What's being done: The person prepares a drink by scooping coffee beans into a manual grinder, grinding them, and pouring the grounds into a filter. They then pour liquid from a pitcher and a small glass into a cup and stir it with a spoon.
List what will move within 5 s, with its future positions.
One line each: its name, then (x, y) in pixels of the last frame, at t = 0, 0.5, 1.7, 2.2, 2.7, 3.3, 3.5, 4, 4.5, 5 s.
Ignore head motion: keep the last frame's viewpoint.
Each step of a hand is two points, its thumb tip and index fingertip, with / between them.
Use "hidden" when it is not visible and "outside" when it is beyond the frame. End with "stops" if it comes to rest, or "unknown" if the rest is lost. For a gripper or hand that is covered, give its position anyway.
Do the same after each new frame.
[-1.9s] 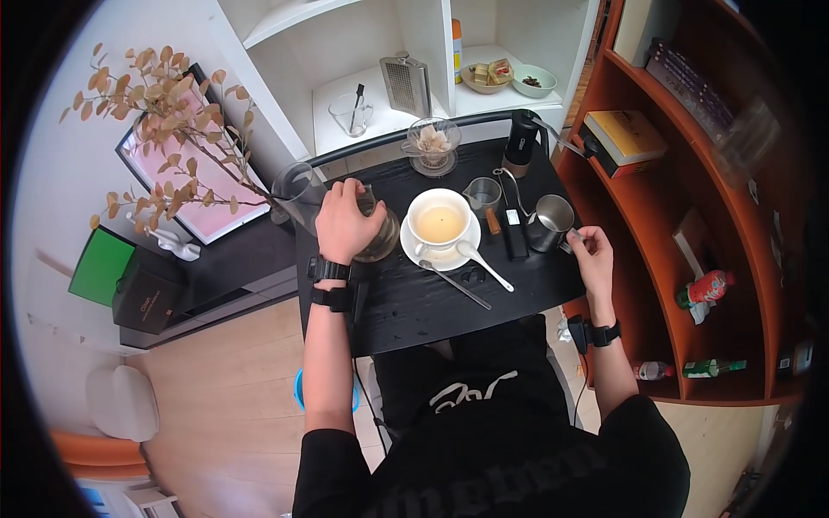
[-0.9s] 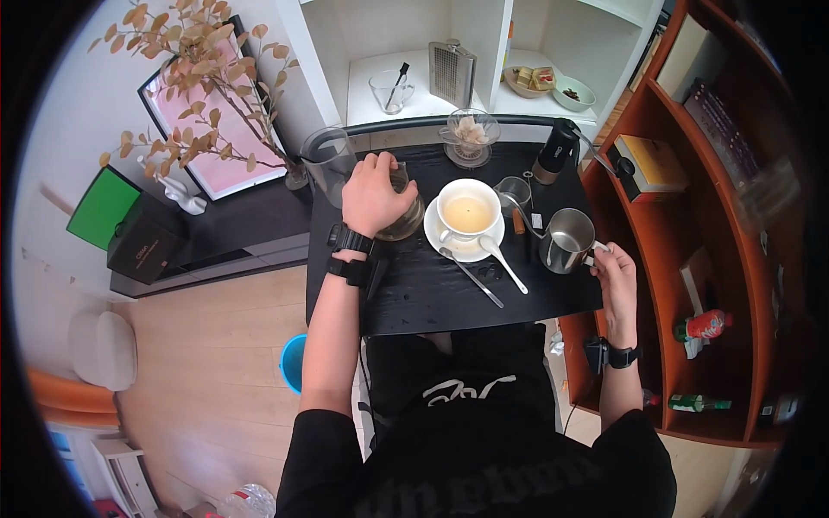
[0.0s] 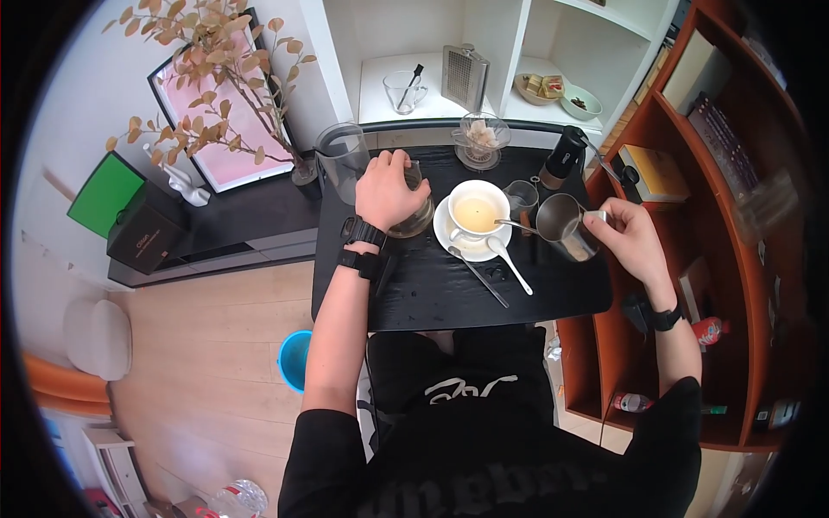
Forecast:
steel gooseneck kettle: (567, 225) (565, 211) (586, 239) stops
right hand: (588, 217)/(597, 232) (580, 195)/(601, 206) (609, 254)/(603, 268) (610, 262)/(616, 253) (603, 268)/(605, 261) (578, 273)/(581, 266) (576, 274)/(579, 267) (573, 274)/(576, 266) (578, 278)/(574, 274) (577, 279)/(576, 277)

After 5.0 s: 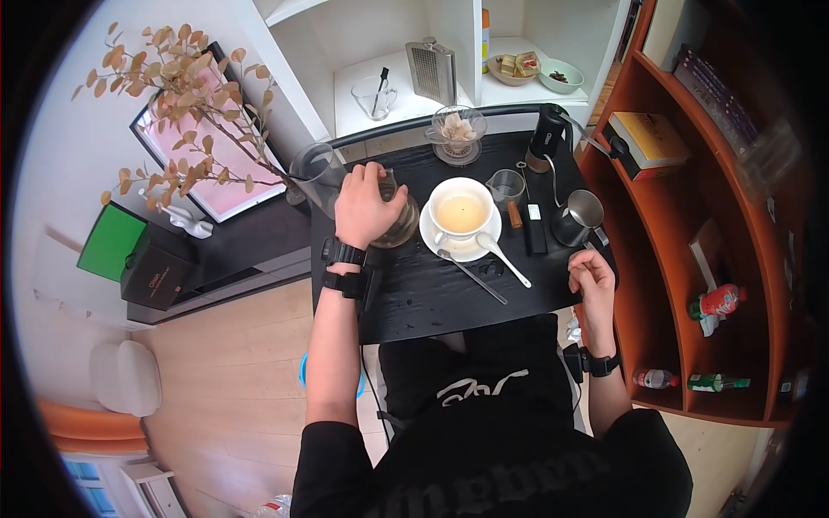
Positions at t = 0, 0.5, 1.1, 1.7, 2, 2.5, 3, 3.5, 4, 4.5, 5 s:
ribbed glass pitcher: (400, 218) (400, 218) (387, 211) (386, 234) (378, 252) (372, 271) (373, 292) (362, 297) (363, 312) (352, 319) (357, 312)
left hand: (401, 188)/(380, 174) (391, 195)/(366, 172) (354, 224)/(364, 234) (350, 244)/(356, 265) (343, 263)/(344, 287) (335, 284)/(344, 303) (336, 308)/(344, 328) (328, 318)/(334, 346) (336, 335)/(340, 362) (325, 347)/(334, 375) (329, 346)/(338, 375)
right hand: (573, 266)/(572, 265) (585, 277)/(585, 276) (587, 279)/(586, 276) (586, 283)/(585, 279) (585, 283)/(584, 278) (582, 283)/(582, 281) (579, 284)/(580, 282) (576, 279)/(577, 279) (575, 278)/(577, 280) (569, 274)/(570, 274) (574, 280)/(575, 275)

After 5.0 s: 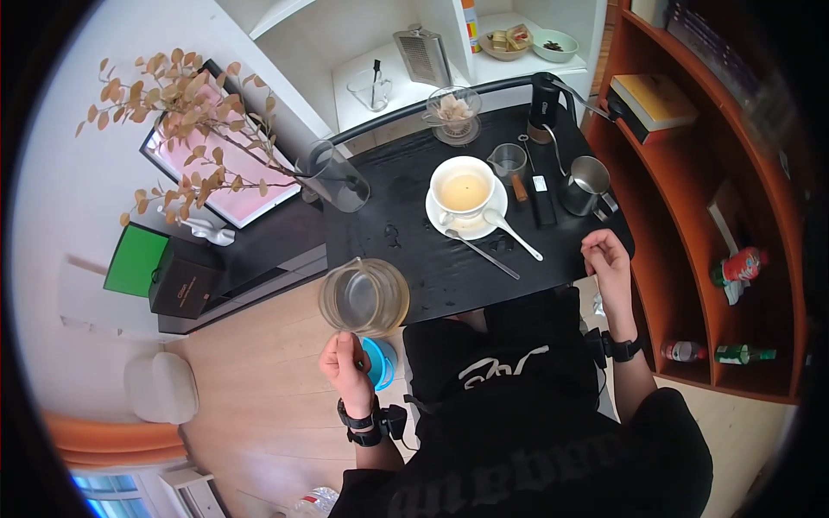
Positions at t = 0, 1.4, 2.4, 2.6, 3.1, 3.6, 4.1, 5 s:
ribbed glass pitcher: (365, 297) (438, 206) (430, 195) (424, 192) (402, 194) (351, 218) (363, 218) (350, 217)
left hand: (341, 331)/(351, 359) (415, 174)/(394, 201) (431, 178)/(407, 180) (433, 173)/(407, 176) (373, 164)/(370, 193) (338, 213)/(344, 241) (349, 216)/(357, 242) (447, 215)/(427, 210)
right hand: (584, 250)/(585, 244) (605, 265)/(605, 261) (605, 266)/(605, 263) (605, 265)/(605, 262) (605, 265)/(606, 264) (587, 265)/(587, 263) stops

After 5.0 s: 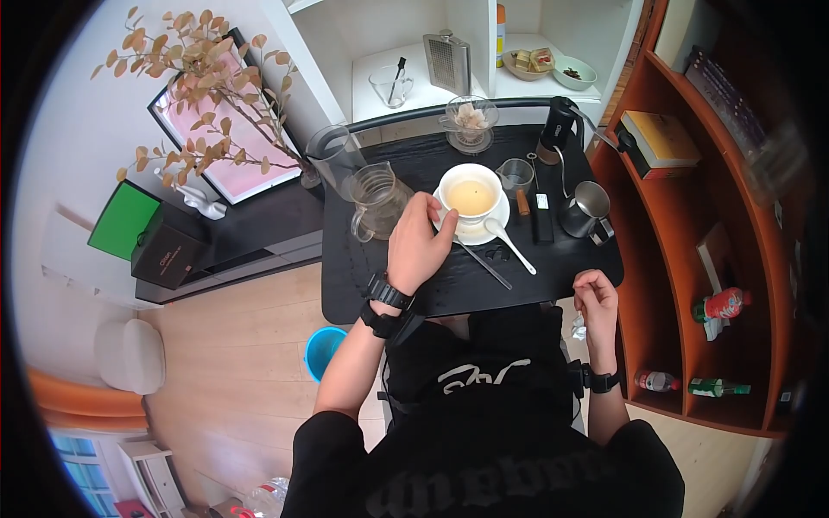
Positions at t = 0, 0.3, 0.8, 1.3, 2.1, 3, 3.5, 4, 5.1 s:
white ceramic cup: (470, 196) (470, 196) (470, 195) (464, 197) (406, 227) (398, 254) (393, 257) (403, 267) (458, 191)
left hand: (454, 217)/(435, 209) (449, 220)/(440, 222) (451, 216)/(455, 231) (439, 212)/(450, 227) (367, 259)/(380, 284) (350, 292)/(367, 320) (346, 295)/(358, 324) (354, 302)/(375, 325) (438, 205)/(446, 230)

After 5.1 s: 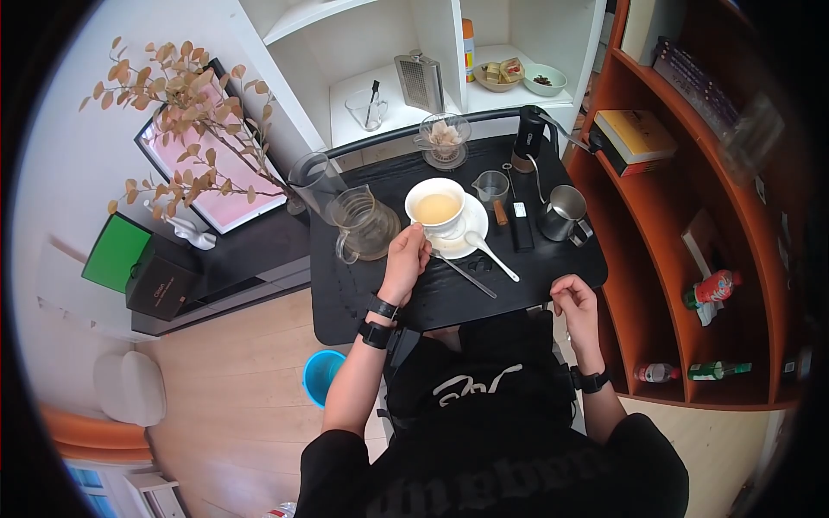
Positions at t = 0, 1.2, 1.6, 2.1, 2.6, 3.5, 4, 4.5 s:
left hand: (417, 222)/(427, 246) (433, 233)/(438, 247) (423, 273)/(420, 268) (380, 345)/(385, 345) (378, 354)/(386, 358) (383, 356)/(391, 359) stops
right hand: (555, 293)/(554, 291) (552, 293)/(551, 292) (550, 298)/(548, 295) (512, 230)/(503, 233) (501, 217)/(494, 227) (509, 209)/(498, 218) (507, 218)/(499, 219) (504, 222)/(502, 212)

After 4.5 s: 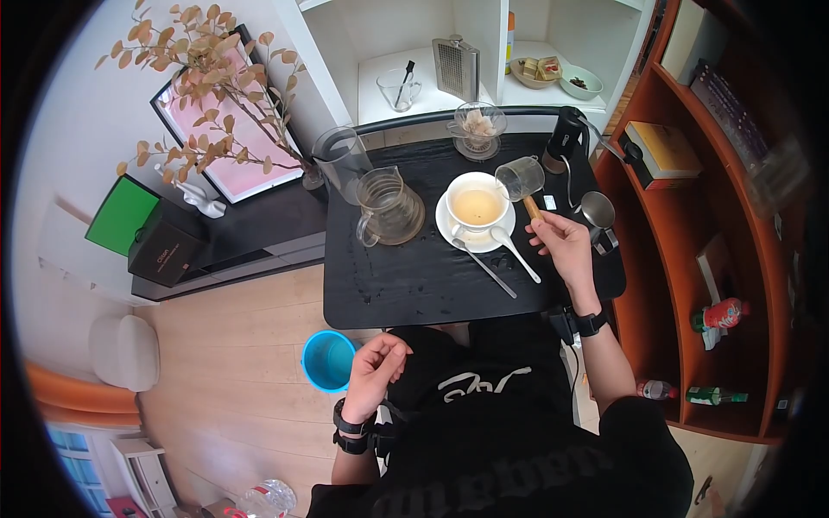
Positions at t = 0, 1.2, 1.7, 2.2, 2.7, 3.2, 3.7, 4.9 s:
white ceramic cup: (477, 203) (477, 203) (477, 203) (477, 203) (477, 203) (477, 203) (480, 199) (454, 238)
left hand: (400, 346)/(408, 353) (402, 346)/(409, 355) (402, 346)/(411, 353) (403, 346)/(410, 353) (418, 335)/(417, 338) (474, 244)/(446, 207) (498, 221)/(463, 166) (476, 274)/(442, 178)
right hand: (535, 222)/(533, 211) (533, 225)/(529, 215) (542, 217)/(528, 221) (550, 234)/(540, 233) (538, 289)/(529, 289) (548, 305)/(539, 304) (563, 310)/(554, 308) (565, 312)/(556, 309)

